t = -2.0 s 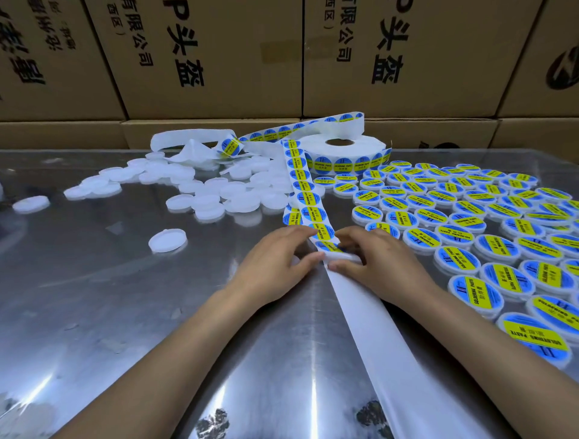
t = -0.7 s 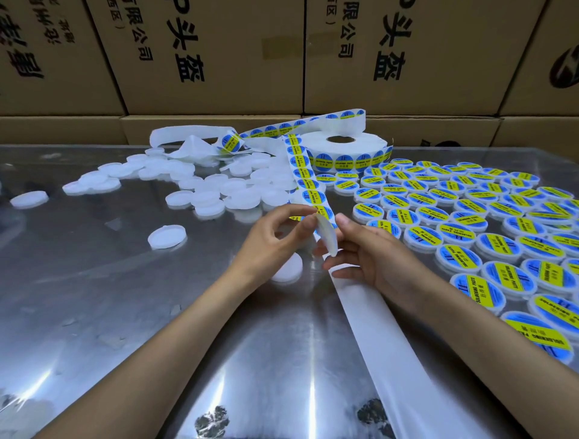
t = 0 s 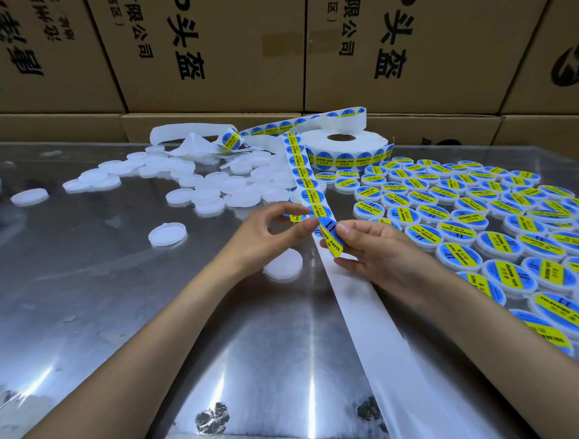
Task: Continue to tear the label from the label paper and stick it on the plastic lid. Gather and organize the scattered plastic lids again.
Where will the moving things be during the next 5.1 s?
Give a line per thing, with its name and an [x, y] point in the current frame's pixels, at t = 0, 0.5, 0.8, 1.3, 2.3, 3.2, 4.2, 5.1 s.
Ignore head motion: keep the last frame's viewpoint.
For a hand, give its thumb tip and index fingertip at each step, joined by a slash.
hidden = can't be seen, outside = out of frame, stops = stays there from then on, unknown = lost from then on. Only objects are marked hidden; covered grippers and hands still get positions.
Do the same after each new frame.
white plastic lid: [283, 264] [286, 251] [303, 232] [320, 240] [323, 239] [340, 241] [383, 225] [393, 224]
round blue-yellow label: [331, 236] [331, 222] [327, 228] [323, 238] [322, 238] [340, 240] [383, 224] [393, 222]
bunch of white plastic lids: [226, 191] [226, 191] [226, 191] [226, 191] [226, 191] [226, 191] [226, 191] [248, 179]
left hand: [320, 221]/[312, 215] [304, 267]/[288, 238] [322, 253]/[315, 210] [341, 261]/[328, 218] [349, 258]/[326, 219] [361, 263]/[341, 214] [226, 217]/[176, 198] [265, 172]/[243, 166]
right hand: [339, 229]/[323, 233] [351, 218]/[340, 221] [346, 224]/[334, 226] [342, 228]/[330, 233] [327, 226]/[349, 195] [348, 202]/[318, 233] [363, 227]/[364, 209] [328, 243]/[326, 222]

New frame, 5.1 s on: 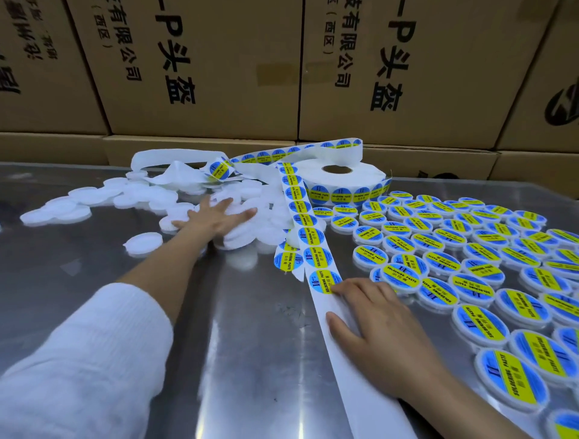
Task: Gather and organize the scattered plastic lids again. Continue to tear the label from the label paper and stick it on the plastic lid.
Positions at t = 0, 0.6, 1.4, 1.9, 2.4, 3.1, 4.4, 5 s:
label backing strip: [324, 282] [324, 282] [332, 293] [332, 290] [323, 300] [357, 386] stops
white plastic lid: hidden hidden [276, 273] [271, 306] [272, 314] [273, 329] [316, 288] [338, 301]
round blue-yellow label: [324, 281] [324, 281] [324, 281] [337, 295] [342, 310] [331, 281] [346, 279] [338, 291]
bunch of white plastic lids: [233, 222] [225, 284] [152, 376] stops
left hand: [254, 209]/[230, 199] [260, 257]/[248, 229] [294, 278]/[275, 257] [305, 309]/[291, 283] [339, 315]/[342, 306] [320, 276]/[302, 262] [296, 263]/[303, 278] [316, 271]/[327, 283]
right hand: [327, 307]/[324, 277] [333, 309]/[330, 289] [347, 309]/[341, 294] [340, 312]/[339, 281] [341, 316]/[326, 285] [358, 273]/[356, 285] [365, 284]/[351, 283] [355, 291]/[351, 293]

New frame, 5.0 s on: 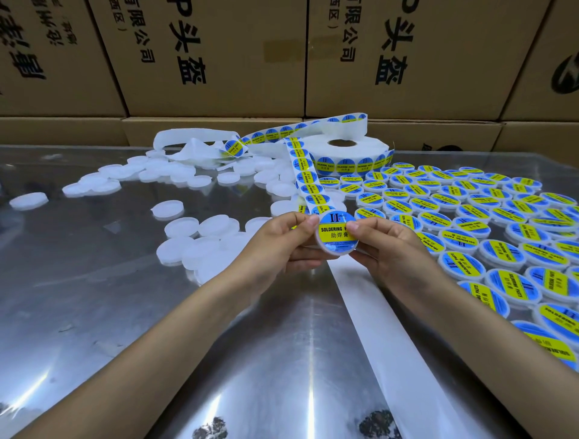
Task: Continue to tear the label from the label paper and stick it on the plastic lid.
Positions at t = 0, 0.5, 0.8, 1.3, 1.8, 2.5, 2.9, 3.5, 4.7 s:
label backing strip: [342, 262] [342, 262] [342, 262] [342, 262] [342, 262] [342, 262] [342, 262] [342, 262] [321, 239]
white plastic lid: [336, 234] [339, 232] [345, 236] [361, 232] [362, 243] [365, 242] [362, 242] [393, 234] [393, 234]
white plastic lid: hidden hidden hidden [261, 245] [261, 245] hidden hidden [295, 250] hidden
round blue-yellow label: [337, 232] [339, 230] [345, 235] [361, 231] [362, 242] [365, 240] [362, 240] [393, 233] [393, 233]
round blue-yellow label: [331, 230] [331, 230] [331, 230] [331, 230] [331, 230] [331, 230] [331, 230] [331, 230] [333, 256]
left hand: [319, 214]/[328, 225] [320, 217]/[336, 225] [326, 221]/[340, 228] [338, 224]/[353, 229] [343, 230]/[347, 239] [305, 250]/[283, 245] [284, 243]/[271, 252] [297, 225]/[292, 233] [334, 249]/[330, 252]
right hand: [351, 229]/[348, 233] [341, 224]/[348, 226] [348, 223]/[366, 180] [345, 217]/[340, 225] [371, 210]/[341, 222] [369, 231]/[385, 218] [355, 248]/[354, 232] [348, 250]/[338, 229] [333, 264]/[328, 254]

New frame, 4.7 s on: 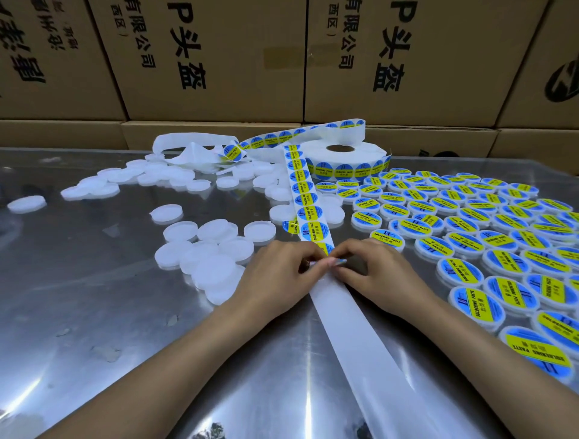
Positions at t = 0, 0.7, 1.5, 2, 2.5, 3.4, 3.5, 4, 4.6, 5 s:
label backing strip: [319, 244] [342, 283] [342, 283] [342, 283] [342, 283] [342, 283] [342, 283] [342, 283] [342, 283] [327, 248]
white plastic lid: hidden [280, 289] [282, 285] [316, 250] [324, 251] [325, 245] [330, 253] [347, 258] [353, 249] [399, 237]
round blue-yellow label: [331, 262] [335, 241] [335, 237] [325, 247] [325, 250] [325, 244] [330, 252] [346, 257] [353, 248] [398, 236]
left hand: [332, 254]/[328, 257] [323, 221]/[318, 220] [297, 306]/[279, 270] [321, 274]/[321, 222] [333, 276]/[326, 219] [342, 271]/[330, 215] [346, 274]/[331, 213] [364, 283]/[344, 212] [347, 265]/[355, 259] [344, 283]/[328, 263]
right hand: [331, 269]/[326, 259] [340, 217]/[317, 246] [340, 231]/[340, 240] [331, 241]/[332, 248] [330, 241]/[337, 252] [326, 243]/[336, 217] [330, 237]/[345, 199] [336, 228]/[321, 237] [348, 231]/[330, 234] [397, 222]/[392, 216]

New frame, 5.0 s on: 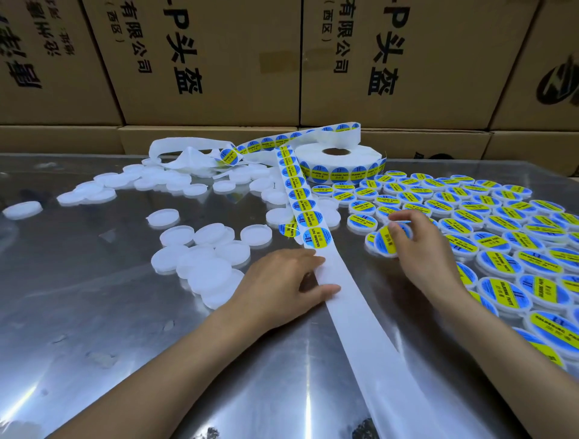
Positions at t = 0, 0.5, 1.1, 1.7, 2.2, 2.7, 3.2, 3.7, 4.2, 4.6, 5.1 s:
label backing strip: [322, 252] [316, 252] [303, 246] [305, 247] [306, 247] [308, 248] [312, 246] stops
white plastic lid: hidden [327, 218] [321, 216] [335, 241] [336, 253] [336, 253] [336, 253] [336, 253] [352, 270] [346, 267] [334, 255]
round blue-yellow label: [317, 238] [319, 257] [311, 264] [312, 263] [315, 261] [318, 267] [338, 235] [359, 214] [345, 230] [335, 237] [347, 229]
left hand: [339, 286]/[323, 265] [338, 273]/[325, 261] [325, 271]/[308, 259] [322, 269]/[308, 256] [324, 265]/[314, 253] [321, 268]/[320, 261] [323, 275]/[310, 251] [341, 264]/[321, 222] [359, 289]/[354, 266] [352, 283]/[343, 255] [344, 274]/[329, 233]
right hand: [391, 224]/[387, 219] [338, 261]/[325, 240] [326, 230]/[324, 208] [351, 253]/[349, 256] [344, 257]/[345, 259] [321, 272]/[317, 260] [353, 228]/[348, 233] [373, 211]/[367, 221] [357, 226]/[354, 228] [355, 228]/[348, 229] [359, 229]/[354, 228]

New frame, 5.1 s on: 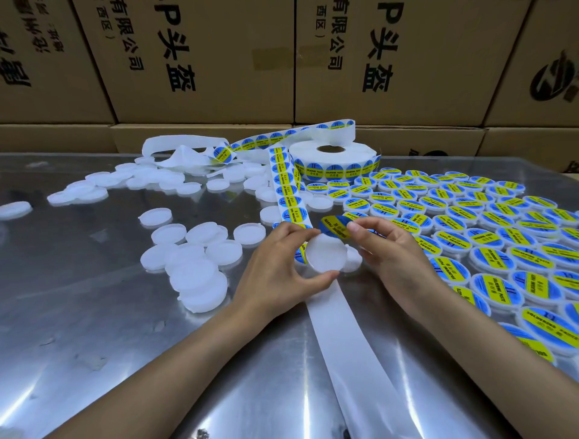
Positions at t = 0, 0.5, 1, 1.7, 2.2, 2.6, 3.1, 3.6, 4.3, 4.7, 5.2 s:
label backing strip: [300, 252] [300, 252] [300, 252] [300, 252] [300, 252] [300, 252] [300, 252] [312, 260] [313, 259] [313, 253] [319, 255]
white plastic lid: [326, 253] [326, 249] [328, 250] [338, 252] [346, 252] [385, 225] [399, 229] stops
white plastic lid: [351, 259] [351, 259] [351, 259] [351, 259] [351, 259] [351, 259] [351, 259] [336, 248] [289, 266] [288, 272] [288, 272]
round blue-yellow label: [338, 227] [330, 246] [328, 248] [338, 250] [346, 252] [385, 223] [399, 227] stops
round blue-yellow label: [301, 253] [301, 253] [301, 253] [301, 253] [301, 253] [301, 253] [301, 253] [301, 253] [301, 253] [314, 259] [314, 252]
left hand: [337, 272]/[322, 231] [344, 267]/[323, 230] [346, 266]/[325, 232] [356, 274]/[329, 234] [352, 266]/[349, 240] [326, 265]/[325, 263] [313, 264]/[298, 255] [321, 267]/[311, 247] [304, 267]/[303, 249] [318, 273]/[312, 250] [315, 252]/[316, 252]
right hand: [351, 226]/[346, 226] [338, 237]/[332, 238] [335, 240]/[335, 240] [316, 258]/[312, 252] [352, 217]/[321, 240] [400, 204]/[391, 232] [371, 230]/[377, 220] [338, 249]/[344, 252] [318, 272]/[317, 247] [316, 272]/[317, 242] [321, 269]/[320, 238]

